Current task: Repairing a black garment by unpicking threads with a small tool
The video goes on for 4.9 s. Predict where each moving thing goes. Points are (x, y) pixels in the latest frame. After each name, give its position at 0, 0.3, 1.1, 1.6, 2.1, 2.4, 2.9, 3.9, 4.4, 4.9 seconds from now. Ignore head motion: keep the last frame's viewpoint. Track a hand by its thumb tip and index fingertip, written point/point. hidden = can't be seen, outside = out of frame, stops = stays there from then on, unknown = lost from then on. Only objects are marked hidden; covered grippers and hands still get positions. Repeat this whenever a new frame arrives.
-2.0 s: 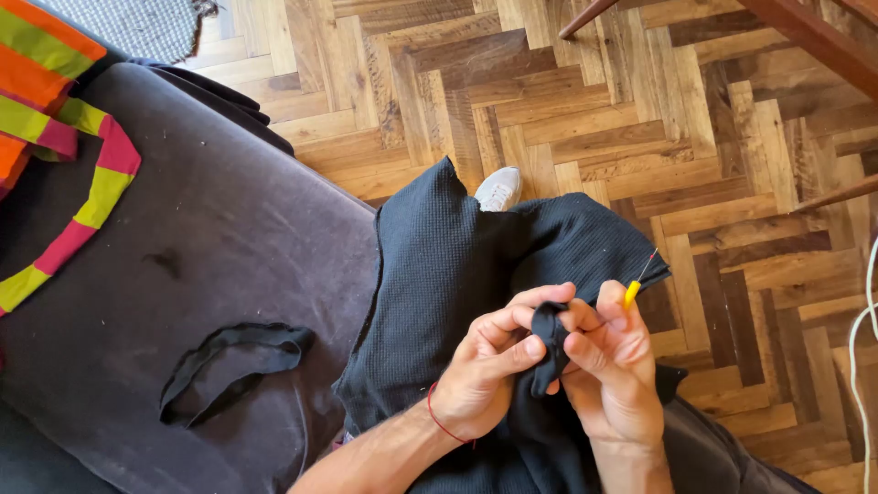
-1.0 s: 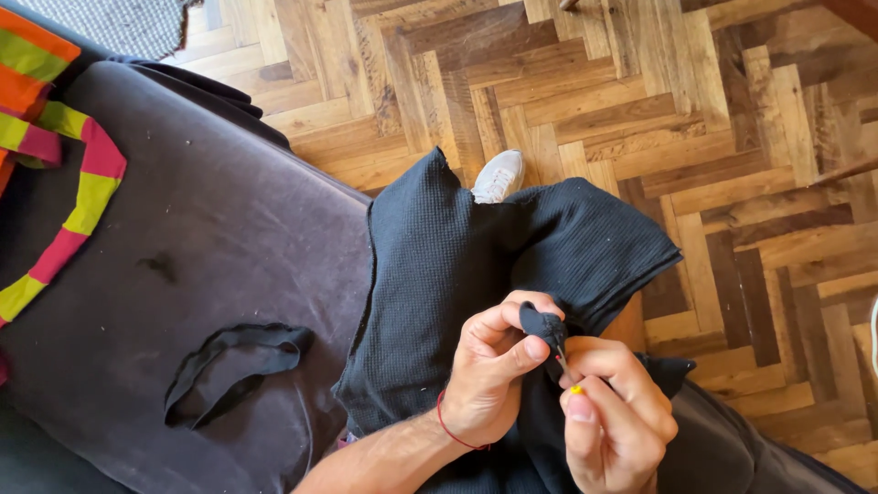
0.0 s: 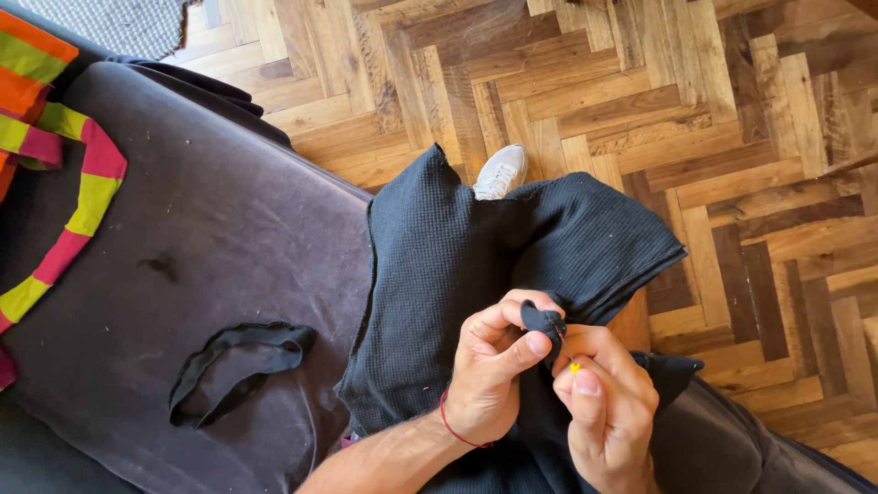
black waffle-knit garment: (487, 277) (488, 278) (486, 278) (486, 276) (487, 277) (482, 280) (467, 265) (461, 251) (475, 269) (477, 262)
yellow-handled seam ripper: (573, 365) (573, 363) (565, 355) (563, 352) (571, 344) (610, 328) (653, 317) (686, 316) (710, 320) (648, 315)
left hand: (546, 340)/(537, 341) (545, 336)/(542, 341) (542, 327)/(536, 333) (538, 322)/(533, 334) (550, 331)/(540, 340) (550, 335)/(546, 336) (553, 374)/(538, 363) (566, 380)/(546, 357) (538, 321)/(538, 324) (529, 349)/(514, 321)
right hand: (587, 376)/(569, 405) (589, 376)/(560, 396) (578, 370)/(551, 382) (570, 370)/(545, 377) (587, 356)/(559, 381) (617, 342)/(584, 365) (563, 353)/(624, 347) (566, 340)/(647, 339) (581, 339)/(666, 341) (538, 356)/(585, 346)

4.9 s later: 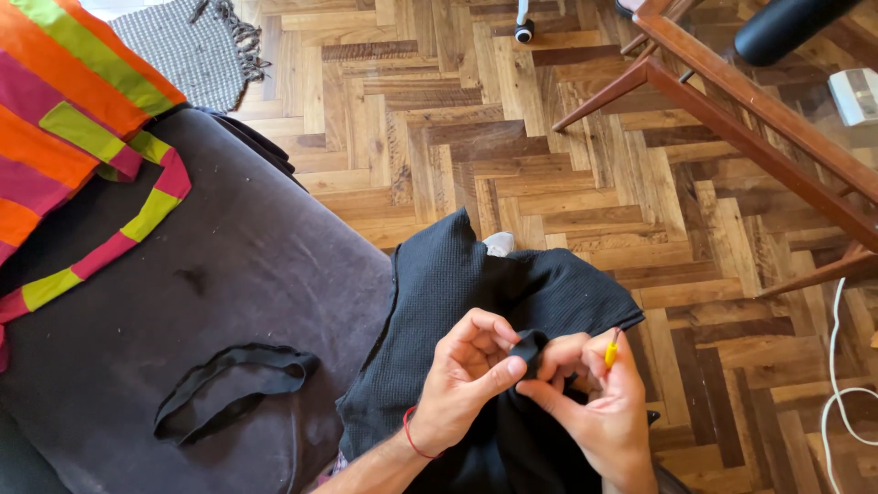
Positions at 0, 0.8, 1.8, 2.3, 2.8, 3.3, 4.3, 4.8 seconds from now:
yellow-handled seam ripper: (612, 351) (614, 348) (616, 322) (558, 412) (557, 412) (554, 412) (627, 385) (641, 386)
left hand: (521, 363)/(509, 343) (513, 369)/(503, 351) (528, 373)/(532, 371) (540, 382)/(524, 375) (540, 384)/(525, 377) (538, 383)/(524, 377) (530, 382)/(525, 378) (531, 387)/(525, 381)
right hand: (524, 383)/(563, 375) (543, 380)/(592, 376) (545, 352)/(596, 348) (560, 410)/(543, 439) (564, 412)/(549, 445) (560, 411)/(540, 435) (542, 393)/(599, 400) (556, 383)/(610, 399)

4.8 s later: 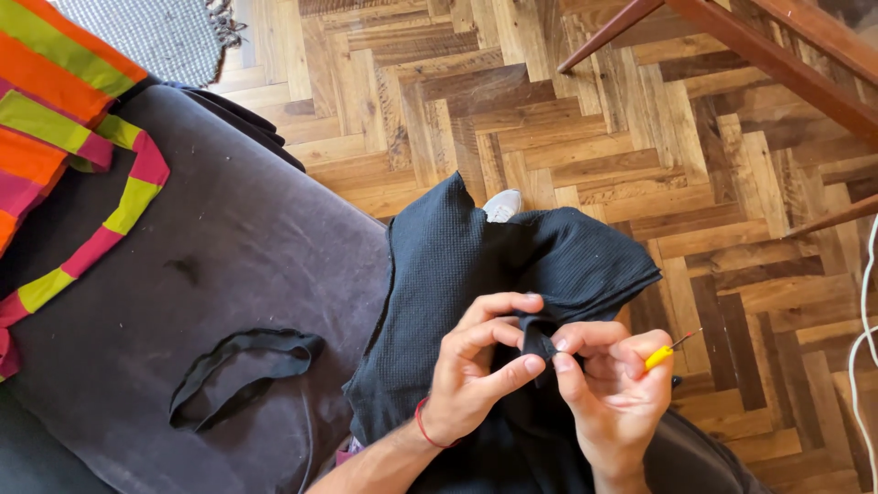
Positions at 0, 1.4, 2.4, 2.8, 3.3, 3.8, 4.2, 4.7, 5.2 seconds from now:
yellow-handled seam ripper: (660, 355) (558, 390) (611, 366) (642, 360) (669, 372) (654, 357) (663, 335) (633, 314) (656, 321)
left hand: (539, 362)/(532, 356) (541, 366)/(520, 360) (539, 367)/(526, 362) (540, 366)/(533, 360) (540, 357)/(530, 354) (537, 367)/(524, 352) (532, 346)/(526, 341) (513, 324)/(533, 330) (521, 339)/(518, 343)
right hand: (567, 355)/(626, 370) (568, 392)/(553, 429) (600, 371)/(572, 385) (554, 366)/(613, 377) (573, 353)/(629, 380) (552, 356)/(618, 369) (563, 344)/(628, 351) (544, 345)/(606, 337) (560, 345)/(623, 343)

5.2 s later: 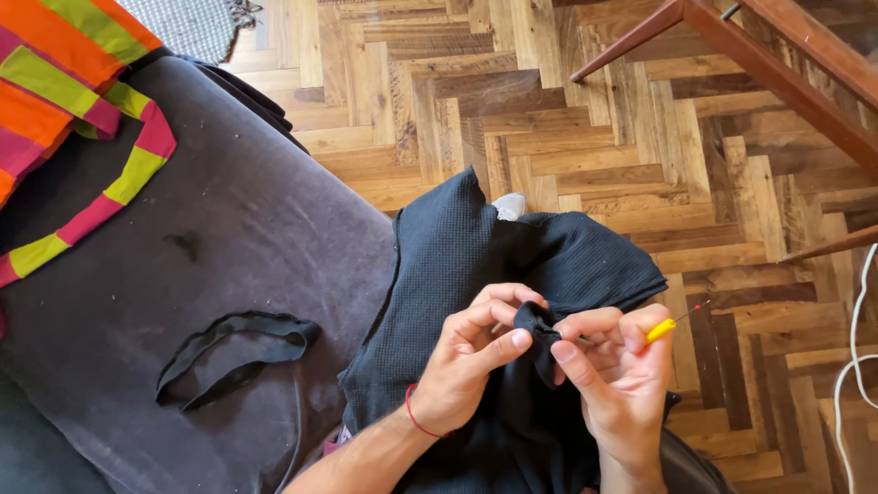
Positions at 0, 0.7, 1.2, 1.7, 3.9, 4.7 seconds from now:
black waffle-knit garment: (487, 277) (494, 267) (495, 270) (491, 271) (531, 273) (478, 283)
yellow-handled seam ripper: (663, 328) (675, 322) (678, 338) (608, 352) hidden (631, 319)
left hand: (526, 338)/(522, 341) (541, 359)/(543, 336) (558, 348)/(545, 334) (539, 328)/(538, 319) (551, 336)/(549, 333) (540, 339)/(548, 335)
right hand: (563, 347)/(628, 348) (577, 354)/(639, 346) (572, 339)/(639, 348) (613, 353)/(574, 370) unknown

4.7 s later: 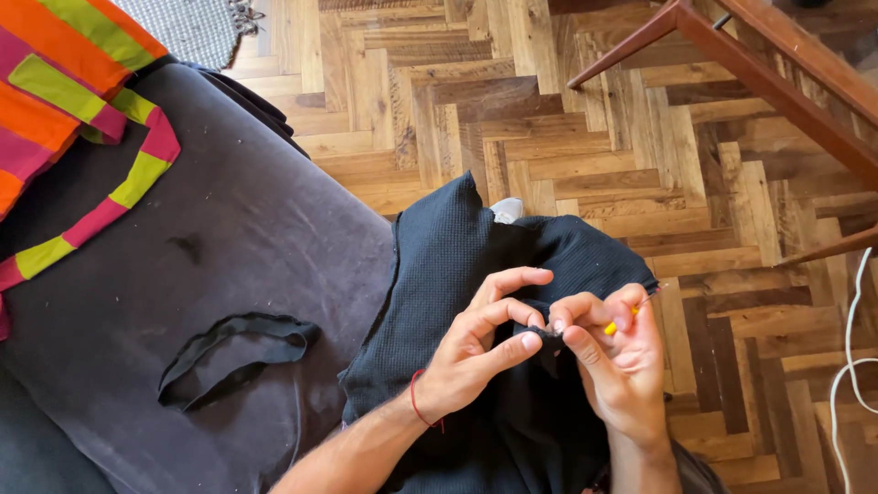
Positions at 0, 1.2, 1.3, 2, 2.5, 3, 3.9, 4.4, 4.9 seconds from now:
black waffle-knit garment: (473, 285) (485, 274) (488, 281) (501, 330) (598, 439) (531, 338) (484, 288) (495, 283) (511, 279)
yellow-handled seam ripper: (621, 321) (612, 337) (645, 363) (733, 358) outside (783, 394) (693, 330) (648, 308) (680, 327)
left hand: (533, 340)/(541, 336) (518, 347)/(515, 333) (534, 367)/(525, 342) (589, 426)/(611, 394) (653, 418)/(669, 346) outside/(564, 449) (584, 370)/(575, 343) (577, 370)/(550, 345) (564, 350)/(526, 346)
right hand: (571, 329)/(617, 327) (528, 363)/(598, 347) (566, 346)/(622, 363) (662, 368)/(725, 369) outside (726, 415)/(789, 405) (613, 337)/(684, 340) (585, 327)/(643, 322) (607, 328)/(658, 339)

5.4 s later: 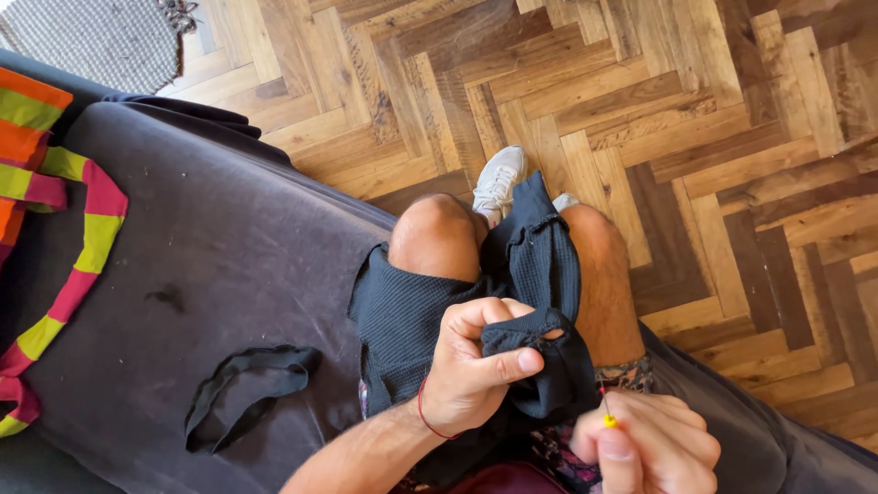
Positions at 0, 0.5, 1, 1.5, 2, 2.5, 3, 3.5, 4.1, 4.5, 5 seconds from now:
yellow-handled seam ripper: (609, 419) (576, 397) (575, 392) (573, 393) (574, 370) (576, 390) (575, 382) (578, 382) (579, 367) (576, 386) (696, 382)
left hand: (541, 359)/(507, 356) (546, 369)/(511, 365) (548, 373)/(507, 368) (548, 372)/(507, 370) (553, 372)/(511, 370) (541, 358)/(503, 355) (542, 359)/(505, 355) (544, 359)/(508, 355) (553, 374)/(508, 368) (543, 365)/(499, 354) (553, 356)/(538, 340)
right hand: (605, 410)/(578, 442) (581, 403)/(556, 436) (580, 404)/(557, 430) (580, 400)/(552, 421) (590, 388)/(559, 421) (586, 399)/(561, 433) (587, 393)/(560, 430) (590, 393)/(560, 426) (592, 386)/(562, 419) (592, 397)/(561, 426) (646, 399)/(638, 392)

